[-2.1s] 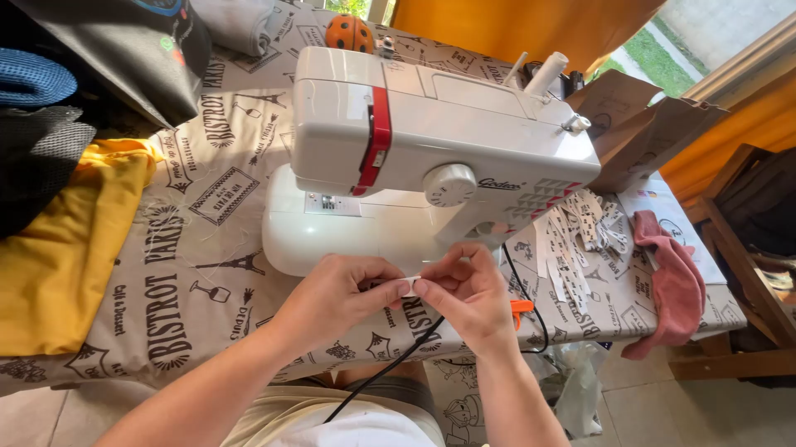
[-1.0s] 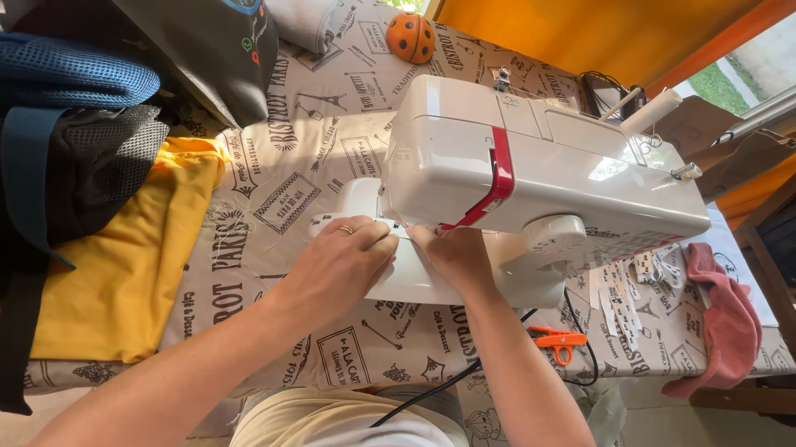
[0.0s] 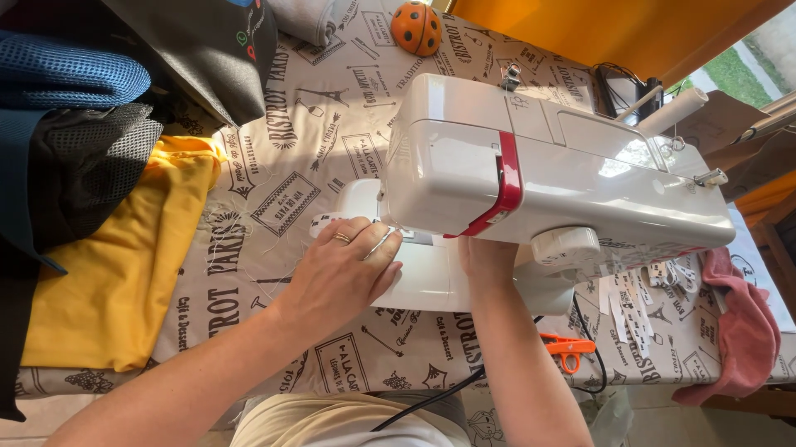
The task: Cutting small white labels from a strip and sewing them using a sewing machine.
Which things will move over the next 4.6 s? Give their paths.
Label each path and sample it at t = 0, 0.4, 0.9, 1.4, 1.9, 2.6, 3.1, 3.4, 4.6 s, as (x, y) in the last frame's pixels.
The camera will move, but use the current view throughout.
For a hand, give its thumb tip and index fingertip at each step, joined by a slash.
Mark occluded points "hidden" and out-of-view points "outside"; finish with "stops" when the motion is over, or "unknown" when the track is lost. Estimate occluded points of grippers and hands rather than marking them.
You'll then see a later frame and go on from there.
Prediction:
white printed label strip: (377, 243) (378, 245) (379, 242) (378, 241) (327, 220) stops
right hand: (441, 217)/(445, 193) (423, 221)/(429, 195) (761, 214)/(712, 232) (689, 248)/(701, 198) (546, 292)/(573, 277) (552, 295)/(554, 282) (552, 293)/(555, 280) (553, 294)/(555, 280) (410, 264)/(407, 236)

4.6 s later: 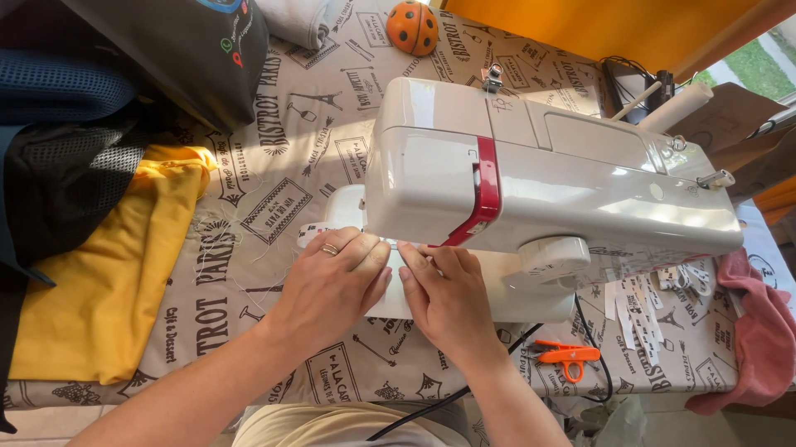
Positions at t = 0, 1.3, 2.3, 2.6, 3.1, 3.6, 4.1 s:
left hand: (389, 264)/(382, 256) (388, 267)/(374, 249) (386, 268)/(374, 253) (386, 269)/(373, 252) (386, 268)/(371, 252) (389, 266)/(372, 244) (384, 263)/(362, 238)
right hand: (402, 271)/(398, 243) (410, 267)/(409, 243) (553, 295)/(552, 289) (547, 299)/(567, 290) (532, 304)/(548, 294) (463, 231)/(449, 206) (457, 228)/(451, 224)

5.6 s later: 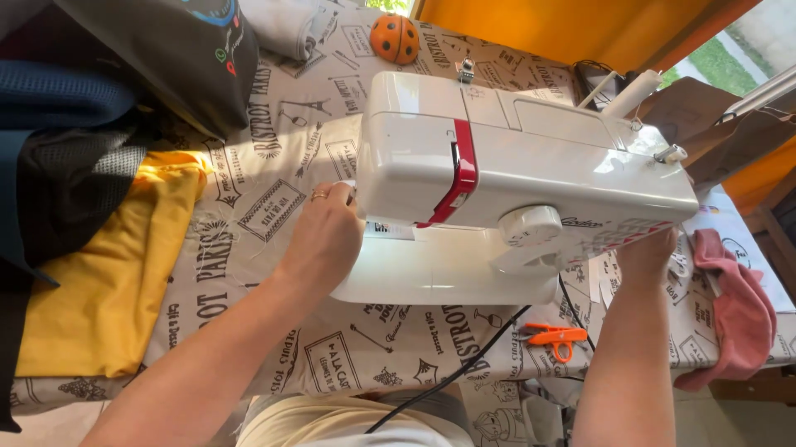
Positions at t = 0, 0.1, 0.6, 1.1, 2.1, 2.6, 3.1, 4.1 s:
white printed label strip: (350, 186) (348, 185) (348, 186) (347, 185) (345, 184) (341, 188) (260, 144) (378, 290)
left hand: (346, 215)/(350, 209) (345, 215)/(346, 213) (340, 216)/(344, 214) (341, 212)/(346, 208) (315, 236)/(338, 237) (331, 199)/(331, 204) (263, 153)/(268, 139) (367, 289)/(359, 302)
right hand: (715, 189)/(725, 160) (745, 184)/(754, 155) (710, 177)/(719, 148) (698, 179)/(704, 151) (711, 171)/(710, 145) (701, 185)/(695, 161) (664, 268)/(689, 247) (397, 294)/(388, 292)

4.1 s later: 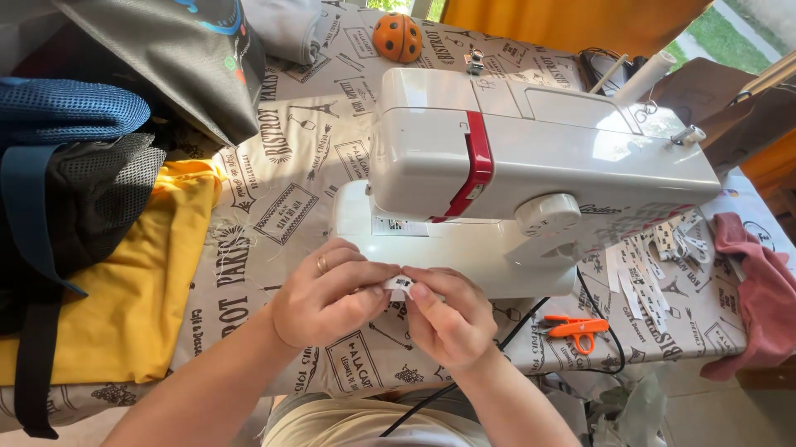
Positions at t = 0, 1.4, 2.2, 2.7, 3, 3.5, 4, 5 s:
white printed label strip: (398, 286) (414, 286) (420, 294) (414, 298) (413, 294) (411, 304) (411, 309) (426, 302)
orange thread snips: (576, 328) (576, 328) (576, 328) (559, 326) (577, 327) (451, 318) (450, 315) (456, 310)
left hand: (388, 285)/(381, 297) (410, 288)/(410, 286) (415, 299)/(421, 276) (415, 293)/(417, 302) (417, 290)/(417, 300) (420, 293)/(431, 301) (420, 297)/(431, 304) (424, 301)/(430, 307)
right hand: (417, 289)/(409, 286) (427, 285)/(421, 279) (430, 294)/(447, 271) (566, 345)/(566, 314) (569, 339)/(578, 315) (427, 325)/(462, 298) (434, 321)/(457, 300) (435, 315)/(457, 287)

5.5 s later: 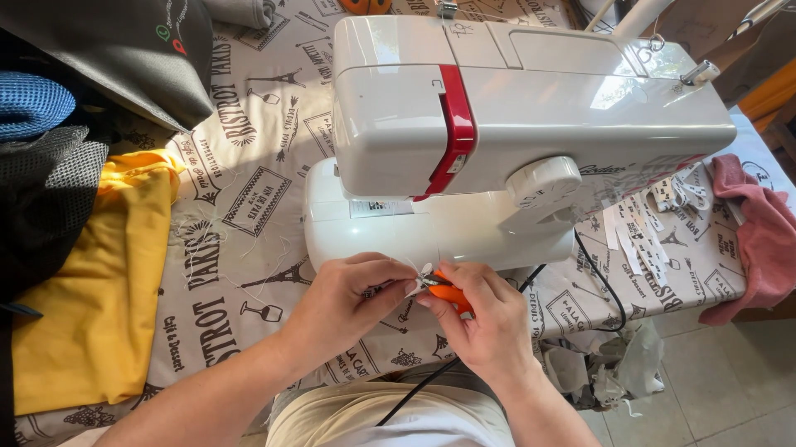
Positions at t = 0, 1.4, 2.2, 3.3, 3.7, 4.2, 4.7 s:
white printed label strip: (419, 281) (431, 302) (412, 309) (431, 307) (431, 315) stops
orange thread snips: (446, 292) (511, 292) (510, 293) (518, 304) (476, 339) (462, 347) (468, 329)
left hand: (409, 284)/(419, 283) (437, 349)/(433, 280) (413, 299)/(417, 299) (405, 298)/(422, 309) (416, 315)/(424, 320) (412, 314)/(422, 326) (422, 321)/(423, 323)
right hand: (426, 294)/(441, 268) (476, 295)/(495, 262) (474, 283)/(501, 279) (496, 309)/(512, 286) (453, 357)/(455, 326) (461, 349)/(446, 343) (441, 342)/(448, 311)

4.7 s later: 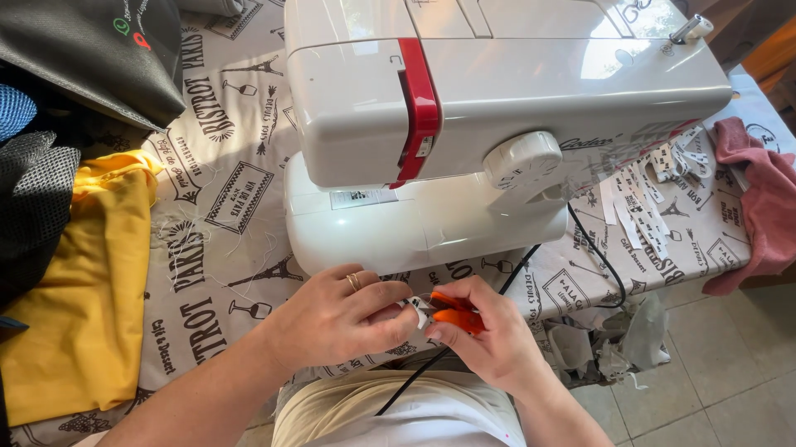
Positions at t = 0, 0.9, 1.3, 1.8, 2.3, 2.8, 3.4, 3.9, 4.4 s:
white printed label strip: (417, 309) (418, 314) (417, 314) (417, 319) (385, 303) (385, 301) (387, 300) (400, 301) (411, 306)
orange thread snips: (455, 315) (458, 302) (471, 292) (466, 295) (458, 291) (437, 293) (436, 292) (464, 278) (453, 300)
left hand: (407, 311)/(408, 313) (404, 307)/(397, 314) (404, 308)/(394, 314) (394, 312)/(391, 315) (405, 285)/(412, 289) (405, 285)/(397, 302) (405, 284)/(401, 302) (413, 298)/(418, 308) (413, 318)/(419, 313)
right hand: (432, 330)/(438, 298) (429, 318)/(444, 282) (438, 289)/(459, 266) (432, 300)/(449, 282) (435, 305)/(454, 260) (420, 296)/(439, 266) (422, 294)/(434, 266) (431, 284)/(448, 263) (440, 301)/(441, 279)

